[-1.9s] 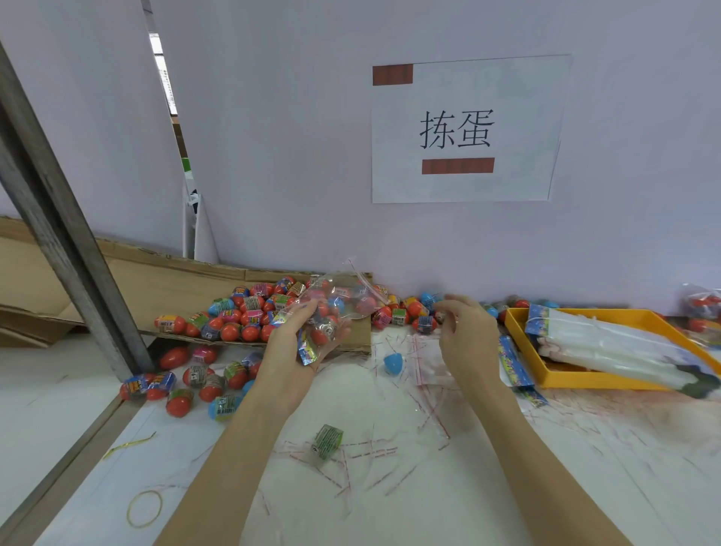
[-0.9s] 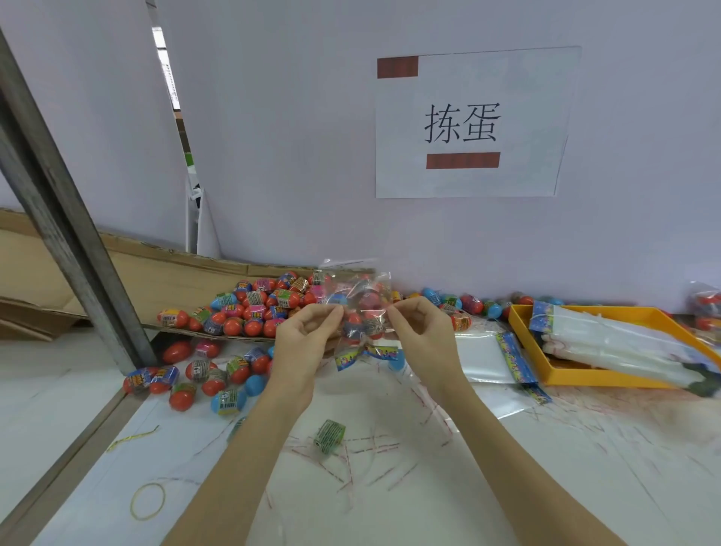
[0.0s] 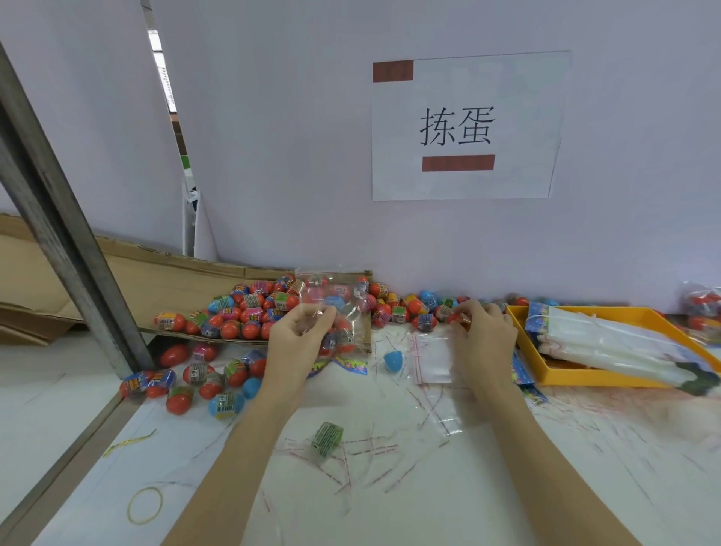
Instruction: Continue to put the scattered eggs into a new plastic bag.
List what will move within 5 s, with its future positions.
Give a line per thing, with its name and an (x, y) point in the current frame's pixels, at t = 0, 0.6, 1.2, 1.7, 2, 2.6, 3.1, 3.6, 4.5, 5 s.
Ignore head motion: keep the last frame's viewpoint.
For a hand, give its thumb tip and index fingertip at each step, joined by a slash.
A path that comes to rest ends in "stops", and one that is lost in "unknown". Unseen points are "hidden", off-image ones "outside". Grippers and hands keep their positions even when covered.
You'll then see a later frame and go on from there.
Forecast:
clear plastic bag with eggs: (336, 321) (353, 343) (352, 343) (353, 348) (343, 346) (351, 369) (354, 373) (355, 386) (347, 380) (348, 364)
red toy egg with orange-yellow wrapper: (461, 320) (370, 302) (367, 306) (345, 333) (326, 330) hidden hidden hidden hidden hidden
red toy egg with dark blue wrapper: (425, 322) (425, 322) (425, 322) (425, 322) (424, 320) (421, 315) (383, 307) (375, 321) (358, 351) (351, 343)
left hand: (330, 308)/(331, 311) (366, 332)/(357, 325) (362, 332)/(364, 310) (365, 335)/(363, 315) (351, 322)/(340, 307) (375, 350)/(356, 318) (362, 341)/(359, 338) (350, 317)/(367, 334) (349, 331)/(352, 324) (350, 319)/(354, 331)
right hand: (458, 320)/(464, 305) (368, 310)/(371, 292) (369, 314)/(374, 295) (370, 317)/(357, 326) (382, 307)/(367, 302) (408, 315)/(407, 312) (375, 314)/(381, 298) (375, 321)/(380, 314) (364, 329)/(359, 331) (362, 340)/(358, 330)

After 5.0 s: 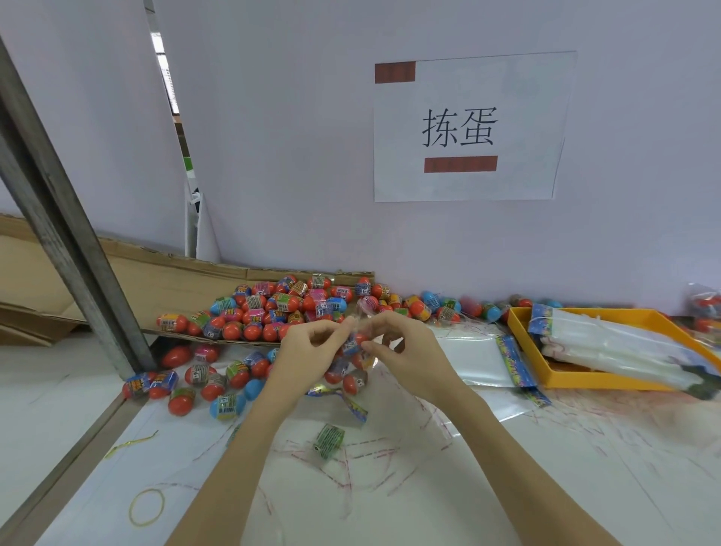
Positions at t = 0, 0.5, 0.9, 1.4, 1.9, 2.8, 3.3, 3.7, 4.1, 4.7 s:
clear plastic bag with eggs: (349, 366) (350, 335) (348, 336) (351, 349) (363, 360) (369, 378) (369, 384) (325, 343) (335, 347) (351, 360)
left hand: (352, 321)/(356, 333) (339, 308)/(337, 308) (347, 317)/(344, 311) (335, 309)/(348, 312) (338, 312)/(358, 315) (357, 325)/(368, 311) (361, 327)/(372, 320) (294, 304)/(304, 300) (313, 306)/(324, 300) (330, 311)/(342, 304)
right hand: (364, 342)/(360, 332) (367, 314)/(379, 302) (349, 335)/(357, 317) (375, 315)/(359, 317) (388, 305)/(380, 314) (373, 319)/(373, 307) (375, 327)/(379, 326) (435, 316)/(433, 315) (443, 321)/(439, 318) (451, 319)/(434, 302)

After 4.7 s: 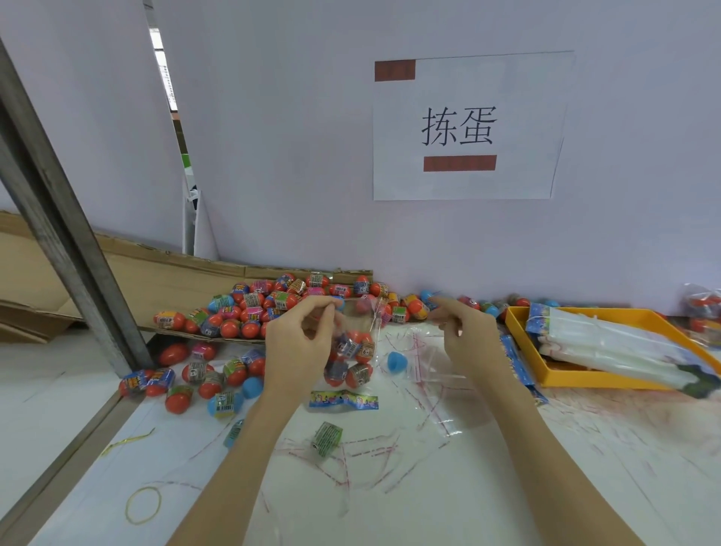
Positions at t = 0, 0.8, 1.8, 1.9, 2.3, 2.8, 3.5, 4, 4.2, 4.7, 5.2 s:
clear plastic bag with eggs: (349, 358) (370, 358) (364, 360) (365, 360) (364, 359) (361, 363) (364, 357) (348, 342) (355, 337) (363, 339) (369, 331)
left hand: (329, 309)/(341, 302) (340, 322)/(345, 315) (332, 327)/(337, 316) (329, 330)/(336, 319) (324, 324)/(336, 318) (337, 331)/(337, 322) (333, 332)/(337, 316) (324, 306)/(326, 304) (327, 307)/(328, 306) (337, 314)/(341, 315) (332, 313)/(337, 326)
right hand: (450, 318)/(432, 301) (393, 320)/(387, 319) (396, 323)/(391, 314) (400, 326)/(392, 319) (399, 325)/(390, 319) (400, 330)/(389, 326) (388, 324)/(392, 308) (377, 314)/(370, 307) (384, 320)/(375, 321) (399, 306)/(395, 302) (397, 301)/(387, 319)

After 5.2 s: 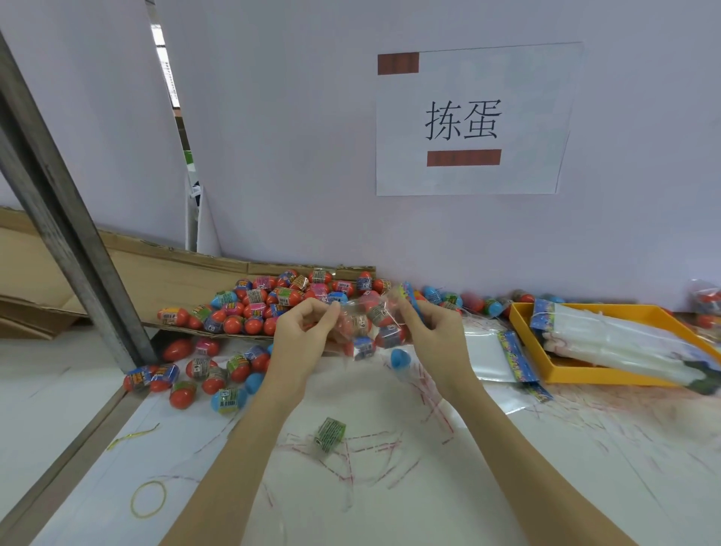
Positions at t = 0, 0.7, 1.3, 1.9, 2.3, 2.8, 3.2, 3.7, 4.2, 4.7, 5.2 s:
clear plastic bag with eggs: (372, 326) (361, 317) (365, 338) (362, 329) (365, 330) (364, 332) (347, 322) (367, 339) (371, 354) (364, 344) (360, 339)
left hand: (335, 308)/(340, 322) (330, 303)/(334, 309) (337, 303)/(343, 313) (333, 295)/(344, 301) (326, 296)/(338, 306) (326, 290)/(335, 309) (304, 288)/(314, 308) (355, 307)/(364, 313) (350, 306)/(354, 312) (333, 308)/(333, 312) (331, 299)/(342, 311)
right hand: (400, 297)/(390, 315) (399, 297)/(388, 297) (398, 293)/(376, 308) (386, 303)/(372, 317) (384, 301)/(370, 307) (392, 299)/(379, 316) (372, 312)/(366, 310) (380, 299)/(367, 307) (377, 301)/(354, 315) (386, 304)/(383, 338) (376, 307)/(364, 325)

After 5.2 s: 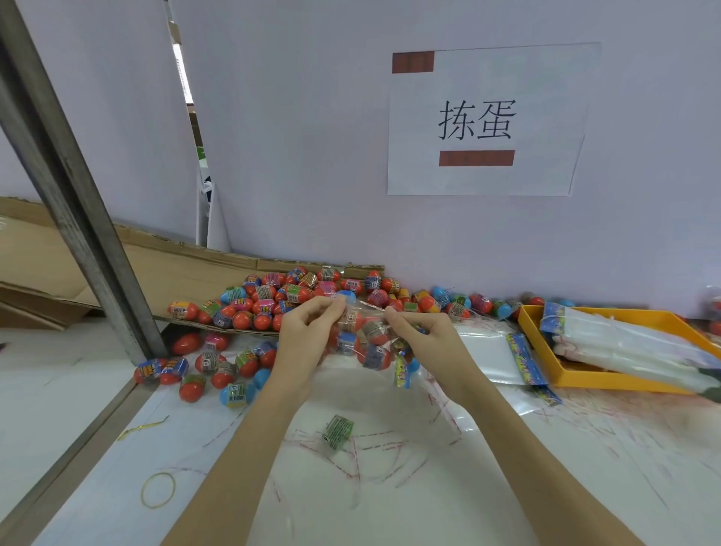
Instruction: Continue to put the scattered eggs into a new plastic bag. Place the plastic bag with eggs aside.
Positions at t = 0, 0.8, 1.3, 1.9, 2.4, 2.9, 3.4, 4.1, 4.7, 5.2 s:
clear plastic bag with eggs: (368, 338) (357, 317) (351, 309) (386, 316) (380, 321) (400, 293) outside stops
empty clear plastic bag with blue header: (488, 356) (488, 356) (488, 356) (488, 356) (488, 356) (488, 356) (488, 356) (462, 351) (451, 351) (448, 346)
left hand: (341, 297)/(352, 309) (318, 301)/(330, 312) (307, 289)/(319, 301) (387, 321)/(386, 319) (350, 294)/(353, 297) (309, 281)/(321, 289) (318, 288)/(342, 315) (344, 300)/(358, 325) (371, 331)/(384, 321) (368, 337)/(374, 326)
right hand: (386, 306)/(373, 324) (398, 309)/(389, 325) (388, 307)/(382, 325) (402, 286)/(369, 311) (381, 309)/(369, 317) (431, 280)/(406, 292) (449, 325)/(446, 324) (451, 338)/(452, 325) (414, 335)/(417, 334) (437, 322)/(440, 321)

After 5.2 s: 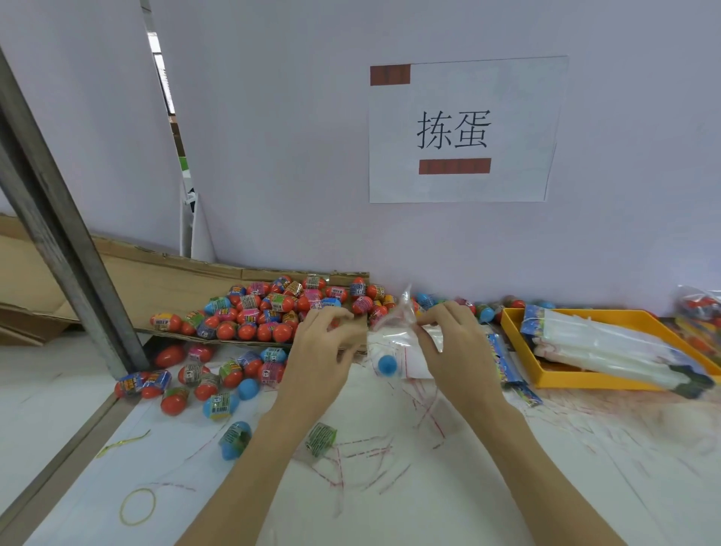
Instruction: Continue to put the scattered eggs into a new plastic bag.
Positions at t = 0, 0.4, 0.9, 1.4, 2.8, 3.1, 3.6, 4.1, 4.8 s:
empty clear plastic bag with blue header: (426, 351) (426, 355) (382, 384) stops
left hand: (353, 344)/(358, 333) (373, 332)/(375, 334) (353, 324)/(342, 343) (401, 340)/(394, 314) (388, 353)/(375, 310) (388, 362)/(379, 310) (380, 349)/(363, 305) (374, 353)/(370, 331) (377, 351)/(367, 321)
right hand: (420, 327)/(422, 327) (395, 339)/(399, 341) (414, 324)/(411, 326) (401, 326)/(405, 329) (377, 330)/(377, 325) (366, 349)/(358, 338) (403, 323)/(400, 321) (409, 323)/(396, 329) (403, 334)/(386, 342)

